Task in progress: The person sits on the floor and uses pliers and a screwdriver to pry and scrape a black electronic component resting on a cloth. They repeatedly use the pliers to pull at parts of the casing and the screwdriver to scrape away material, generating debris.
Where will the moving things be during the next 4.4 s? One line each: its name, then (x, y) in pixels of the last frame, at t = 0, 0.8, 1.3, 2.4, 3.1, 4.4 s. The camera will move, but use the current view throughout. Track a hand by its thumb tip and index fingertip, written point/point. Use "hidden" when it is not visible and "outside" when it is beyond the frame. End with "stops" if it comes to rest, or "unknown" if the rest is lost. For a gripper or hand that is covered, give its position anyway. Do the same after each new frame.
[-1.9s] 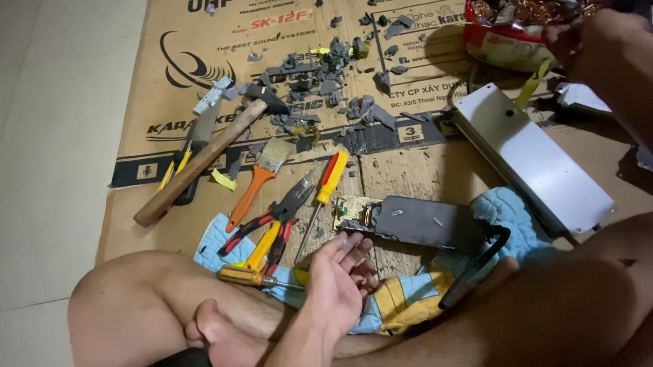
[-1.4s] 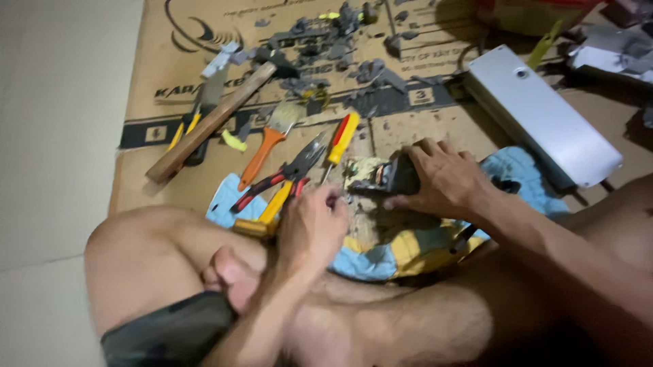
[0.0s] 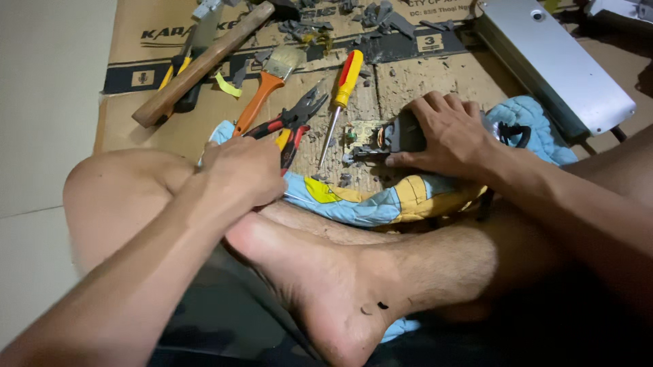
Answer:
small amber-handled screwdriver: (240, 168) (318, 144) (324, 144) (342, 178) (346, 196) (341, 178)
left hand: (277, 170)/(266, 171) (348, 141)/(335, 151) (346, 142)/(341, 158) (350, 173)/(343, 189) (363, 190)/(349, 197) (352, 178)/(350, 188)
right hand: (386, 163)/(409, 114) (386, 171)/(412, 119) (388, 174)/(410, 121) (381, 158)/(405, 114) (372, 160)/(413, 118) (383, 166)/(414, 122)

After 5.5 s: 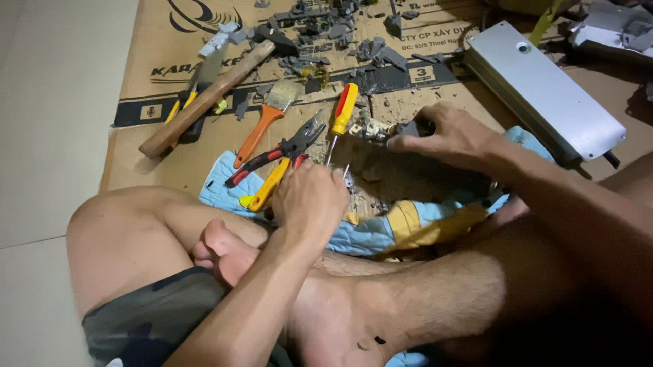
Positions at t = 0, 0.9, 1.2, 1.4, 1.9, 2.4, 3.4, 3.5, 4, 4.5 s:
black electronic module with exposed circuit board: (420, 134) (429, 147) (430, 151) (436, 148) (441, 153) (439, 152) (427, 154) (431, 160) (432, 175) (432, 175)
small amber-handled screwdriver: (332, 194) (334, 212) stops
pliers with red and black handles: (284, 154) (277, 160) (279, 141) (310, 146) (321, 146) (336, 161) (329, 180) (339, 180) (347, 181) (318, 160)
left hand: (339, 175)/(331, 188) (283, 175)/(270, 151) (275, 161)/(271, 144) (293, 156)/(301, 142) (315, 164)/(315, 144) (335, 177)/(323, 184) (350, 182)/(339, 216) (357, 184)/(345, 213) (368, 184)/(358, 206) (328, 167)/(313, 170)
right hand: (393, 142)/(417, 131) (417, 175)/(438, 128) (423, 163)/(435, 139) (436, 148)/(429, 157) (422, 147)/(426, 139) (420, 148)/(427, 142) (421, 151)/(429, 139) (408, 156)/(419, 135) (399, 134)/(399, 143) (440, 82)/(432, 74)

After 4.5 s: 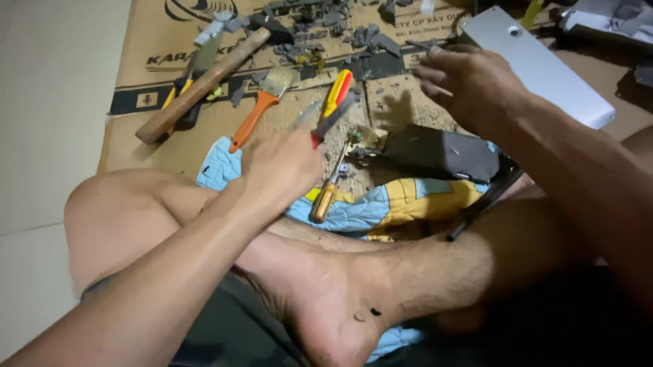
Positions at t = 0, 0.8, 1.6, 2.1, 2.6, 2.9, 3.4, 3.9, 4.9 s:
black electronic module with exposed circuit board: (426, 151) (419, 149) (423, 149) (417, 145) stops
pliers with red and black handles: (314, 138) (303, 150) (297, 155) (302, 168) (307, 165) (307, 165) (308, 167) (309, 153) (326, 171)
left hand: (324, 145)/(310, 150) (309, 157)/(302, 142) (296, 158)/(294, 151) (306, 177)/(297, 166) (316, 169)/(301, 161) (314, 184)/(301, 165) (313, 171)/(300, 161) (321, 161)/(315, 155) (334, 181)/(320, 187)
right hand: (434, 58)/(426, 52) (386, 177)/(407, 128) (386, 174)/(407, 129) (380, 163)/(404, 125) (383, 166)/(402, 123) (380, 168)/(404, 125) (381, 171)/(404, 126) (380, 174)/(404, 127) (379, 168)/(405, 124)

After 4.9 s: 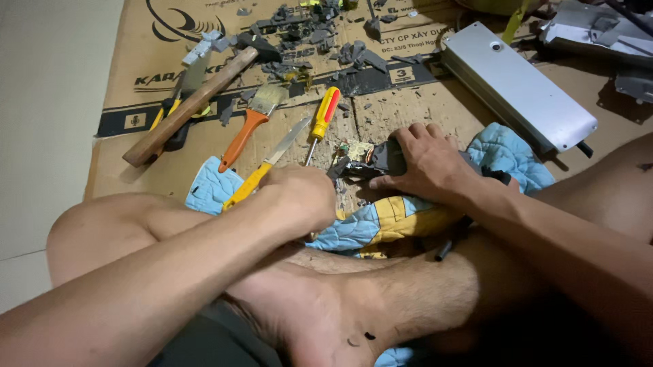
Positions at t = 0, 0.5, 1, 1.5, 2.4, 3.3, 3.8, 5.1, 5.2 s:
pliers with red and black handles: (316, 189) (297, 196) (301, 183) (307, 187) (335, 190) (329, 195) (298, 148) (299, 149) (302, 152)
small black chip: hidden hidden hidden hidden (373, 148) (410, 115) (373, 148) (509, 94) (508, 96)
left hand: (324, 198)/(311, 204) (305, 206)/(297, 189) (311, 190)/(297, 178) (313, 187)/(304, 196) (361, 198)/(352, 213) (351, 194)/(347, 211) (335, 183)/(321, 178) (297, 173)/(277, 159) (293, 170)/(272, 161)
right hand: (369, 183)/(394, 137) (370, 183)/(394, 138) (368, 177)/(394, 137) (366, 179)/(396, 138) (374, 153)/(369, 143) (412, 115)/(403, 111) (380, 151)/(371, 146) (465, 101)/(478, 89) (381, 169)/(404, 135)

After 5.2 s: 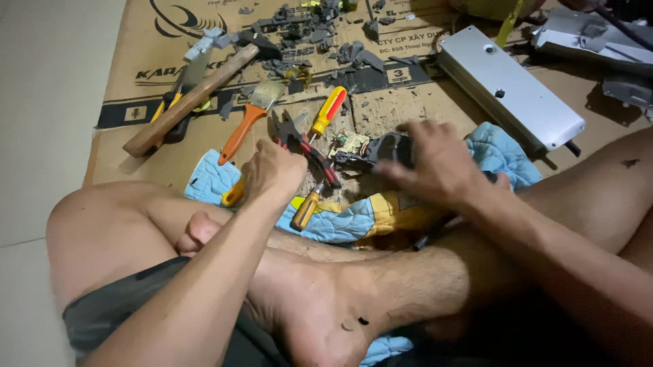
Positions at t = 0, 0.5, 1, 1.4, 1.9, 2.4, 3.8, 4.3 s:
black electronic module with exposed circuit board: (403, 158) (398, 147) (393, 143) (398, 140) (400, 139) (401, 141) (402, 161) (402, 161)
pliers with red and black handles: (299, 145) (324, 139) (314, 151) (294, 122) (303, 133) (305, 130) (323, 170) (332, 168)
left hand: (290, 162)/(269, 154) (324, 161)/(333, 150) (319, 158)/(322, 150) (306, 155)/(315, 125) (296, 146)/(291, 134) (284, 130)/(295, 113) (328, 190)/(325, 196) (344, 185)/(334, 200)
right hand: (376, 163)/(399, 130) (389, 163)/(403, 128) (385, 143)/(396, 131) (384, 157)/(405, 132) (380, 161)/(402, 133) (379, 164)/(407, 139) (373, 134)/(378, 130) (380, 139)/(380, 133)

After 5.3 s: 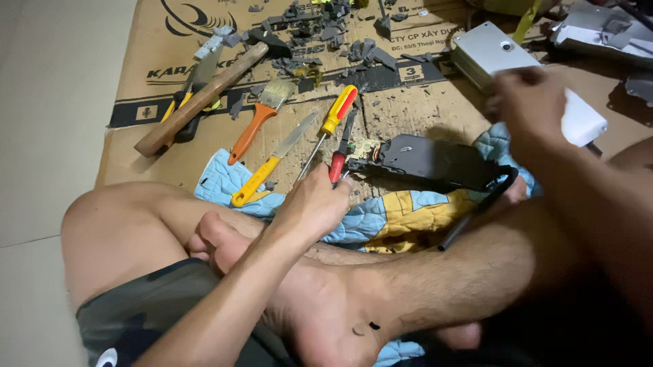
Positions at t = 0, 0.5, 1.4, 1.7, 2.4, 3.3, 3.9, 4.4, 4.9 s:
black electronic module with exposed circuit board: (418, 160) (408, 158) (392, 156) (393, 156) (390, 155) (395, 155) (393, 155) (394, 154) (384, 165)
small amber-handled screwdriver: (330, 200) (330, 200) (325, 190) (344, 179) (348, 183) (351, 165) (342, 165) (336, 160) (302, 175)
pliers with red and black handles: (338, 161) (285, 147) (288, 161) stops
small black chip with metal tab: (497, 87) (512, 74) stops
left hand: (347, 177)/(336, 190) (304, 159)/(280, 156) (340, 194)/(334, 191) (351, 176)/(349, 180) (347, 178)/(354, 185) (353, 162)/(362, 174) (330, 154)/(349, 158) (344, 167)/(353, 174) (314, 172)/(317, 176)
right hand: (497, 81)/(497, 76) (390, 188)/(412, 135) (365, 172)/(405, 133) (365, 170)/(408, 139) (364, 167)/(407, 143) (366, 169)/(412, 147) (365, 169)/(410, 146) (371, 172)/(410, 148) (392, 190)/(376, 139)

